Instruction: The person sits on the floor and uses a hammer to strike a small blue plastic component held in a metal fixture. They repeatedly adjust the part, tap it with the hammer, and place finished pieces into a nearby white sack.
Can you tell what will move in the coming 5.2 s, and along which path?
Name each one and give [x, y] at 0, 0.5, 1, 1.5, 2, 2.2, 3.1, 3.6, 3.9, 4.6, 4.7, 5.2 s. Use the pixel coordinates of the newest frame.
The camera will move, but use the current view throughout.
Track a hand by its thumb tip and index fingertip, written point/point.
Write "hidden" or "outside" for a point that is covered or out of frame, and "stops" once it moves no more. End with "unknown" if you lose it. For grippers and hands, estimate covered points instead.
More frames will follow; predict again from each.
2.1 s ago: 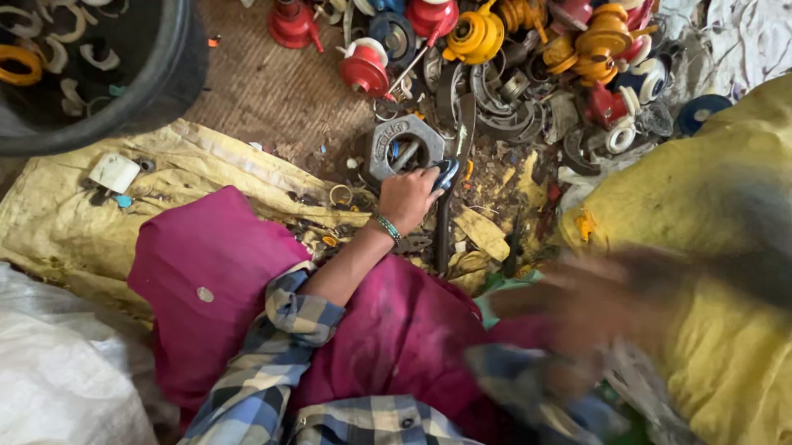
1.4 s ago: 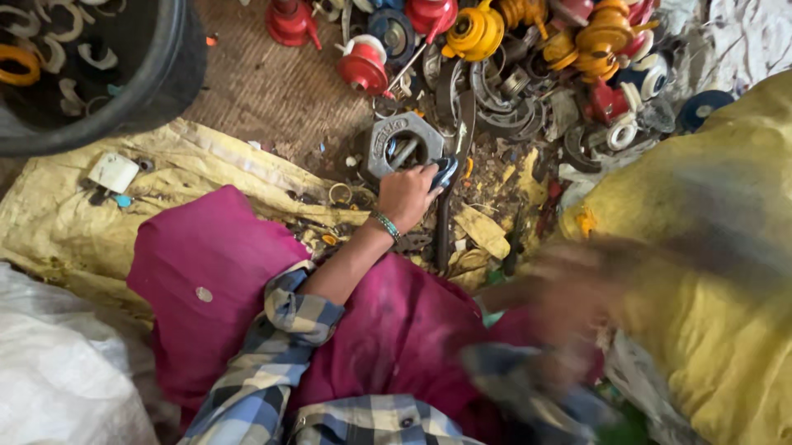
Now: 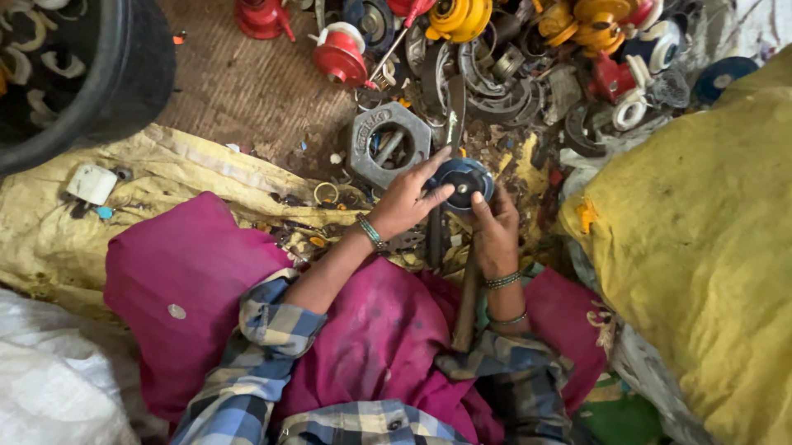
blue round regulator housing: [462, 185] [450, 203] [460, 210] [425, 131] [421, 170] [444, 179] [473, 205] [469, 207] [463, 201] [472, 187] [477, 181] [463, 201]
small curved blue fragment: hidden hidden hidden hidden hidden hidden hidden [369, 130] [389, 166] outside hidden hidden
left hand: [450, 191]/[450, 148] [444, 190]/[441, 168] [448, 227]/[461, 185] [419, 149]/[407, 127] [430, 179]/[415, 160] [449, 192]/[436, 172] [390, 132]/[381, 123] [387, 145]/[378, 135] [373, 166]/[375, 157] outside outside [379, 247]/[382, 208]
right hand: [476, 195]/[476, 177] [461, 209]/[462, 188] [482, 202]/[465, 199] [502, 191]/[474, 195] [475, 196]/[468, 193] [485, 200]/[471, 191] [484, 198]/[466, 185] [479, 198]/[462, 187] [472, 195]/[459, 188] [471, 180]/[470, 157] [487, 158]/[471, 148] [497, 196]/[466, 182]

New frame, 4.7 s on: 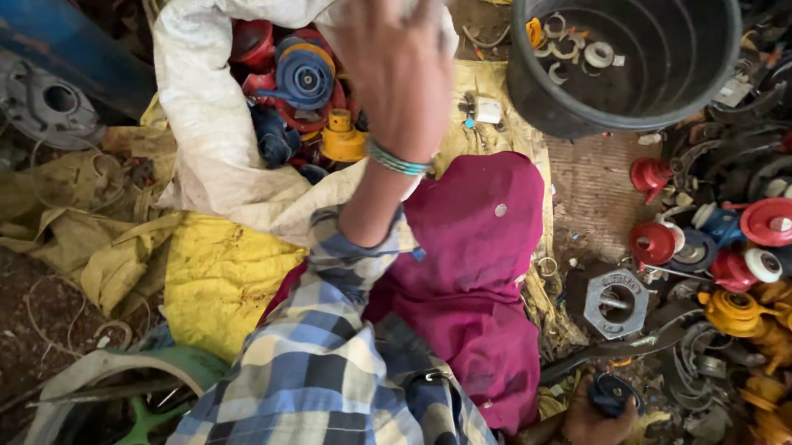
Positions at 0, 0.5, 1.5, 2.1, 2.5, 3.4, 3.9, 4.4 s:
blue round regulator housing: [613, 396] [604, 394] [632, 298] [606, 349] [605, 342] [611, 351] [604, 358] [609, 350]
wooden-handled hammer: [550, 435] [550, 435] [550, 435] [561, 423] [570, 427] [623, 421] [624, 417] outside
left hand: [452, 24]/outside [599, 353]/[640, 345] [623, 315]/[618, 302] [590, 352]/[606, 339] [596, 348]/[609, 333] [596, 346]/[608, 341] [590, 351]/[603, 346] [593, 353]/[602, 341]
right hand: [645, 397]/[636, 378] [631, 423]/[622, 389] [626, 412]/[623, 395] [575, 424]/[586, 427] [585, 422]/[574, 409] [588, 407]/[628, 421] [598, 402]/[626, 415] outside

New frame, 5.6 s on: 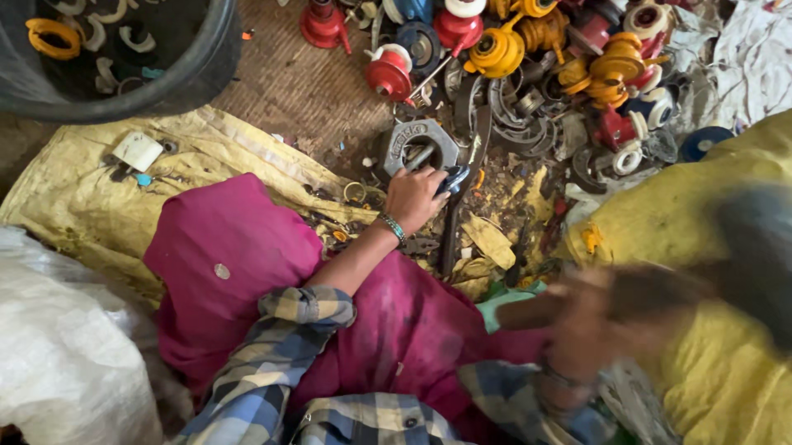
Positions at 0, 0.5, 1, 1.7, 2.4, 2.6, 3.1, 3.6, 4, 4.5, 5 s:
blue round regulator housing: [453, 180] [454, 183] [485, 215] [478, 220] [480, 209] [484, 201] [495, 188] [489, 208] [471, 223] [468, 235] [431, 170]
wooden-handled hammer: [656, 290] [507, 246] [468, 310] stops
left hand: [449, 195]/[444, 178] [445, 199]/[446, 182] [464, 229]/[488, 210] [465, 217]/[462, 192] [466, 221]/[457, 212] [478, 194]/[467, 177] [35, 144]/outside [471, 170]/[451, 156] [466, 216]/[457, 200] [466, 223]/[459, 208] [433, 180]/[422, 161]
right hand: [579, 270]/[628, 271] [495, 248]/[502, 231] [518, 215]/[490, 203] [509, 223]/[486, 207] [509, 209]/[482, 196] [512, 201]/[484, 190] [518, 185]/[493, 176] [515, 211]/[497, 195] [501, 224]/[483, 212] [502, 229]/[482, 225] [504, 222]/[496, 211]

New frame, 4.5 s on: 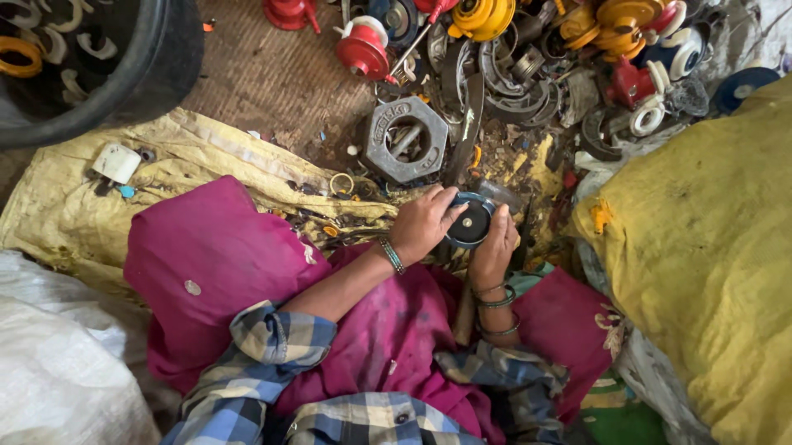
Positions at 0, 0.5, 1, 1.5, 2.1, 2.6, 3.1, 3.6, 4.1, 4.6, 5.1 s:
blue round regulator housing: [469, 219] [424, 153] [431, 160] [441, 159] [443, 160] [443, 160] [438, 150] [443, 162] [444, 160] [449, 162] [442, 157]
wooden-handled hammer: [468, 297] [468, 297] [483, 244] [496, 235] [584, 251] [497, 227] [472, 224] [687, 303] [662, 273] [524, 235] [510, 228]
left hand: [464, 208]/[456, 191] [427, 163]/[413, 144] [421, 175]/[420, 148] [421, 164]/[425, 149] [423, 165]/[426, 152] [416, 165]/[421, 147] [423, 168]/[418, 158] [420, 169]/[422, 152] [422, 167]/[423, 153] [425, 170]/[429, 152] [418, 165]/[419, 149]
right hand: [506, 209]/[484, 205] [507, 202]/[499, 190] [487, 226]/[493, 218] [481, 245]/[504, 220] [553, 265]/[608, 240] [478, 245]/[504, 210] [476, 238]/[493, 218] [595, 263]/[676, 252] [600, 282]/[653, 264] [503, 250]/[530, 218] [493, 236]/[520, 207]

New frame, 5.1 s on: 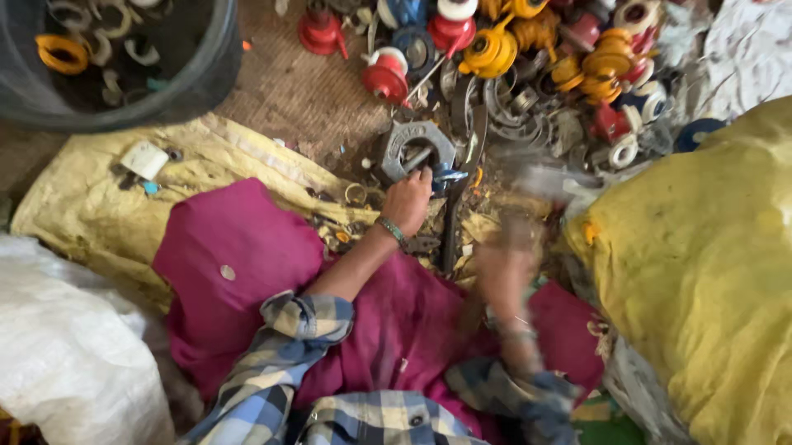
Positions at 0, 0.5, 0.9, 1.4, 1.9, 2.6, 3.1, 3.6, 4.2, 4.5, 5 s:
blue round regulator housing: [444, 179] [438, 167] [439, 162] [428, 185] [431, 224] [442, 202] [447, 195] [433, 168] [434, 180] [438, 176] [447, 179]
wooden-handled hammer: [514, 237] [610, 227] [491, 238] stops
left hand: [422, 185]/[424, 171] [433, 179]/[418, 178] [426, 167]/[426, 167] [420, 178]/[421, 154] [426, 204]/[432, 194] [437, 222]/[442, 193] [437, 190]/[442, 176] [435, 177]/[431, 156] [414, 186]/[433, 159] [423, 187]/[429, 156] [426, 181]/[425, 180]
right hand: [493, 248]/[519, 223] [549, 246]/[585, 230] [482, 235]/[480, 233] [478, 232]/[473, 233] [477, 231]/[472, 230] [478, 229]/[473, 229] [477, 229]/[471, 228] [477, 229]/[472, 231] [478, 228]/[473, 227] [477, 228]/[472, 228] [475, 245]/[485, 232]

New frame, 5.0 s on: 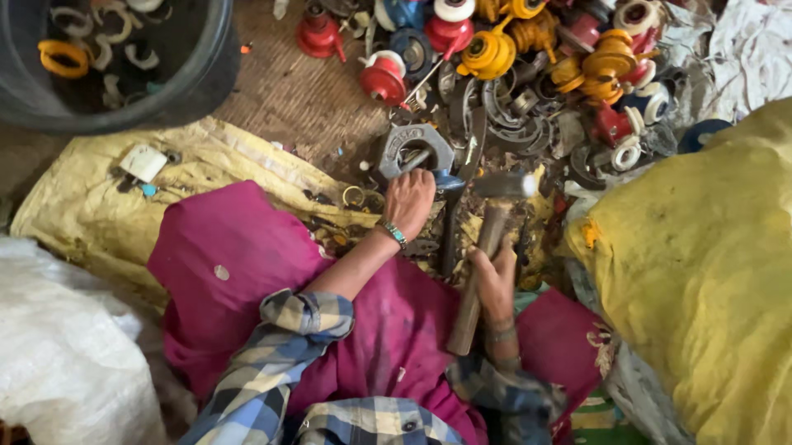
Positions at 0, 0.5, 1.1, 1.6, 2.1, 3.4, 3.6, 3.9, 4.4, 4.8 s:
blue round regulator housing: [447, 182] [449, 179] [432, 164] [439, 163] [470, 204] [458, 233] [460, 230] [476, 234] [438, 172] [437, 177]
wooden-handled hammer: [488, 245] [469, 240] [477, 246] [487, 244] [516, 240] [516, 240] [516, 240] [516, 240] [516, 240] [508, 252]
left hand: [425, 183]/[424, 183] [435, 190]/[431, 182] [418, 175]/[417, 172] [438, 172]/[439, 172] [460, 212]/[465, 200] [461, 225]/[465, 205] [462, 222]/[468, 198] [457, 243]/[478, 221] [434, 175]/[425, 169] [435, 186]/[424, 179]
right hand: [475, 248]/[486, 235] [462, 249]/[496, 217] [467, 255]/[489, 228] [479, 246]/[487, 229] [473, 234]/[499, 200] [462, 238]/[472, 216] [479, 234]/[476, 216] [502, 226]/[484, 220] [501, 231]/[504, 219] [501, 235]/[516, 223]

